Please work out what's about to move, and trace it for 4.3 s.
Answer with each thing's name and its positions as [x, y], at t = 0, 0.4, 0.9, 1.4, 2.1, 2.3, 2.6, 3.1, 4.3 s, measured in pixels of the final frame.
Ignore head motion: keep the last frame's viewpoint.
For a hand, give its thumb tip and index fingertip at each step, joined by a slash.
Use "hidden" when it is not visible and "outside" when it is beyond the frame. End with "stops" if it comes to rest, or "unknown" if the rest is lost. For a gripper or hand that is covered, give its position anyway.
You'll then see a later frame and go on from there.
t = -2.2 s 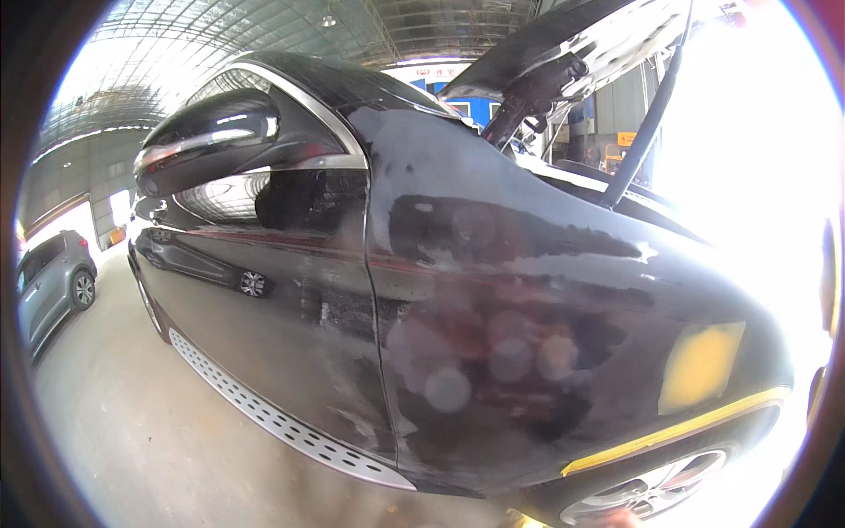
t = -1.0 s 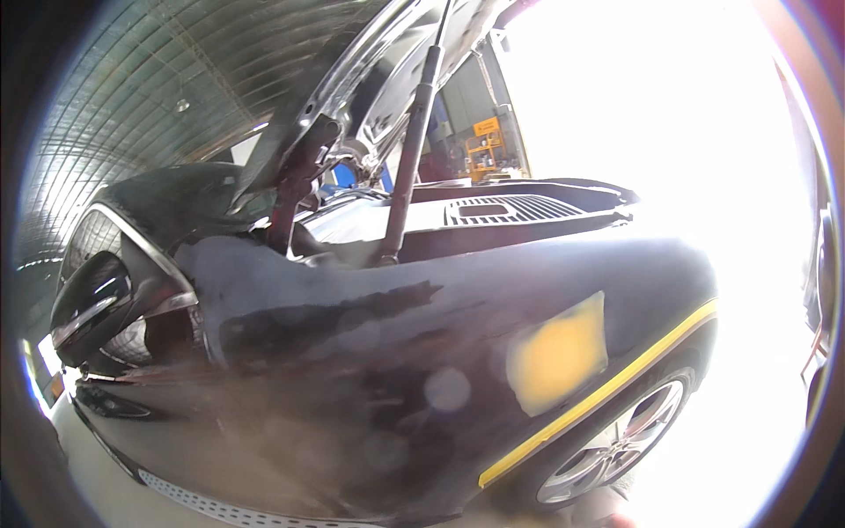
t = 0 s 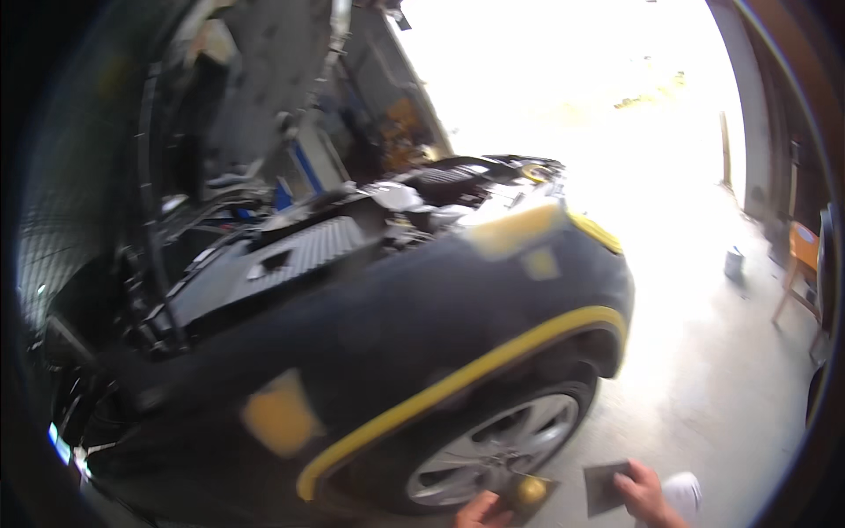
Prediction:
metal plate with yellow putty: [524, 498] [597, 448] [618, 401] [671, 322] [659, 311] [662, 295] [668, 287] [663, 282] [664, 275]
metal putty scraper: [609, 487] [669, 405] [677, 381] [702, 342] [675, 328] [667, 323] [674, 315] [668, 312] [668, 310]
left hand: [504, 516]/[502, 496] [588, 462]/[593, 449] [617, 414]/[612, 398] [669, 334]/[667, 323] [658, 333]/[657, 329] [648, 332]/[643, 328] [642, 345]/[634, 337] [616, 318]/[605, 288] [617, 364]/[618, 331]
right hand: [610, 479]/[605, 476] [676, 392]/[666, 390] [680, 370]/[671, 370] [705, 337]/[701, 340] [674, 334]/[672, 331] [673, 322]/[671, 320] [677, 312]/[675, 313] [674, 307]/[670, 307] [675, 303]/[671, 305]

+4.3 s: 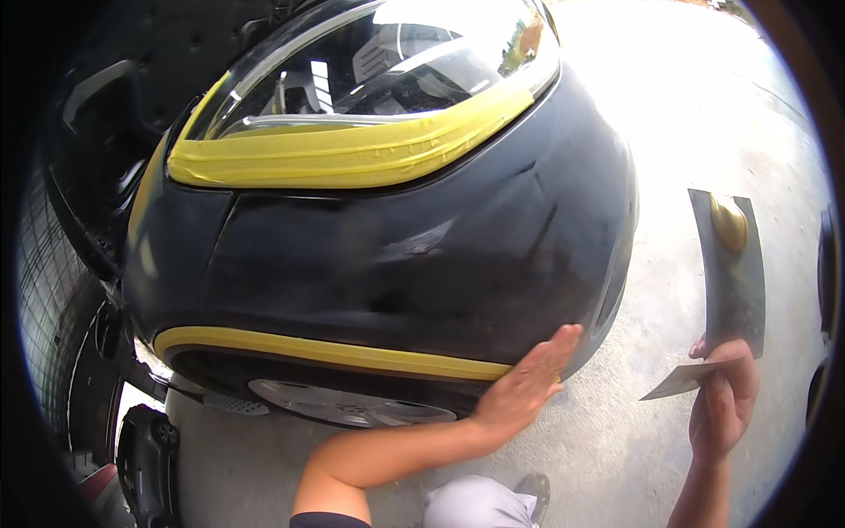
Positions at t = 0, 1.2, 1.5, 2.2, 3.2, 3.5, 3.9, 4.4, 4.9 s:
metal plate with yellow putty: [733, 271] [737, 287] [733, 292] [756, 285] [738, 225] [734, 167] [734, 113] [659, 303] [616, 395]
metal putty scraper: [687, 378] [692, 382] [680, 360] [714, 336] [694, 298] [698, 236] [722, 189] [705, 414] [707, 257]
left hand: [557, 387]/[573, 336] [544, 400]/[561, 359] [527, 398]/[537, 350] [581, 350]/[578, 307] [630, 415]/[632, 407] [630, 413]/[628, 408] [610, 351]/[630, 331] [686, 366]/[667, 351] [613, 433]/[626, 410]
right hand: [714, 375]/[704, 370] [714, 382]/[707, 365] [705, 372]/[701, 353] [725, 351]/[721, 337] [716, 309]/[709, 297] [725, 242]/[715, 224] [745, 197]/[738, 188] [718, 393]/[705, 389] [721, 256]/[708, 253]

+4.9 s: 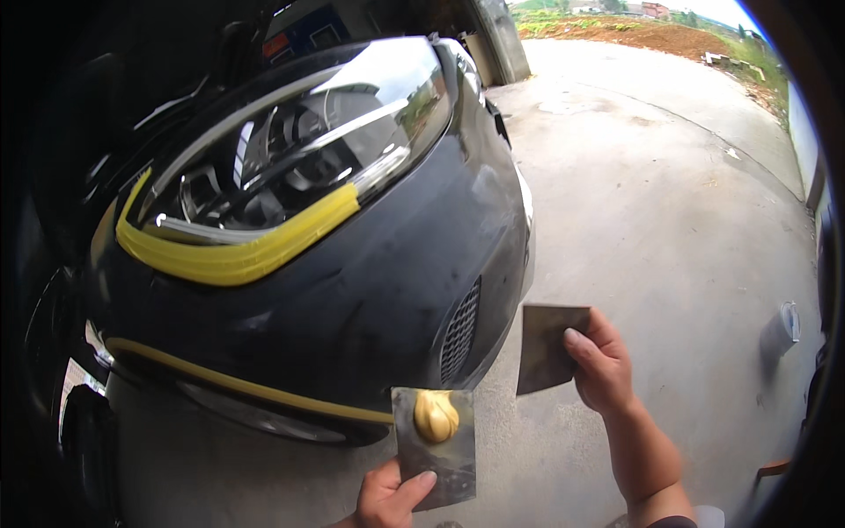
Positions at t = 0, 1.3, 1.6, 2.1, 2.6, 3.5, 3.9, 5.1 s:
metal plate with yellow putty: [434, 446] [382, 466] [388, 465] [400, 465] [417, 442] [411, 432] [392, 432] [370, 436]
metal putty scraper: [551, 346] [475, 297] [470, 302] [462, 292] [511, 310] [484, 393] [482, 374] [539, 308]
left hand: [425, 476]/[444, 460] [373, 498]/[386, 466] [383, 497]/[397, 470] [391, 494]/[409, 470] [412, 469]/[416, 441] [396, 457]/[398, 432] [382, 455]/[384, 430] [362, 460]/[361, 427]
right hand: [568, 347]/[554, 341] [476, 336]/[430, 333] [470, 342]/[427, 340] [455, 334]/[410, 331] [518, 341]/[485, 327] [485, 441]/[453, 439] [509, 395]/[495, 379] [578, 346]/[563, 308]

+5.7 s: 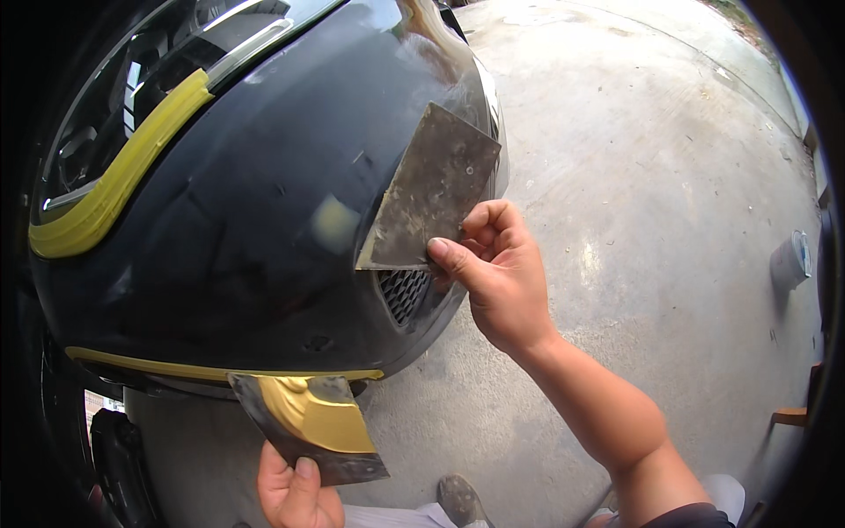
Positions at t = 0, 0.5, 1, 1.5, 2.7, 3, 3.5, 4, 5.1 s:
metal plate with yellow putty: [313, 428] [315, 430] [323, 429] [321, 415] [282, 430] [289, 420] [352, 421] [415, 412] [316, 426]
metal putty scraper: [428, 195] [437, 184] [421, 184] [418, 203] [419, 254] [408, 260] [547, 227] [477, 348] [426, 404]
left hand: [302, 461]/[301, 418] [304, 464]/[302, 419] [311, 464]/[308, 417] [310, 450]/[309, 404] [275, 463]/[270, 417] [281, 452]/[277, 407] [340, 447]/[331, 410] [390, 445]/[392, 421] [309, 458]/[301, 409]
right hand: [436, 242]/[464, 232] [448, 224]/[468, 209] [439, 225]/[460, 209] [430, 259]/[451, 236] [439, 289]/[455, 279] [445, 293]/[452, 288] [590, 307]/[586, 236] [524, 360]/[510, 333] [440, 376]/[422, 366]

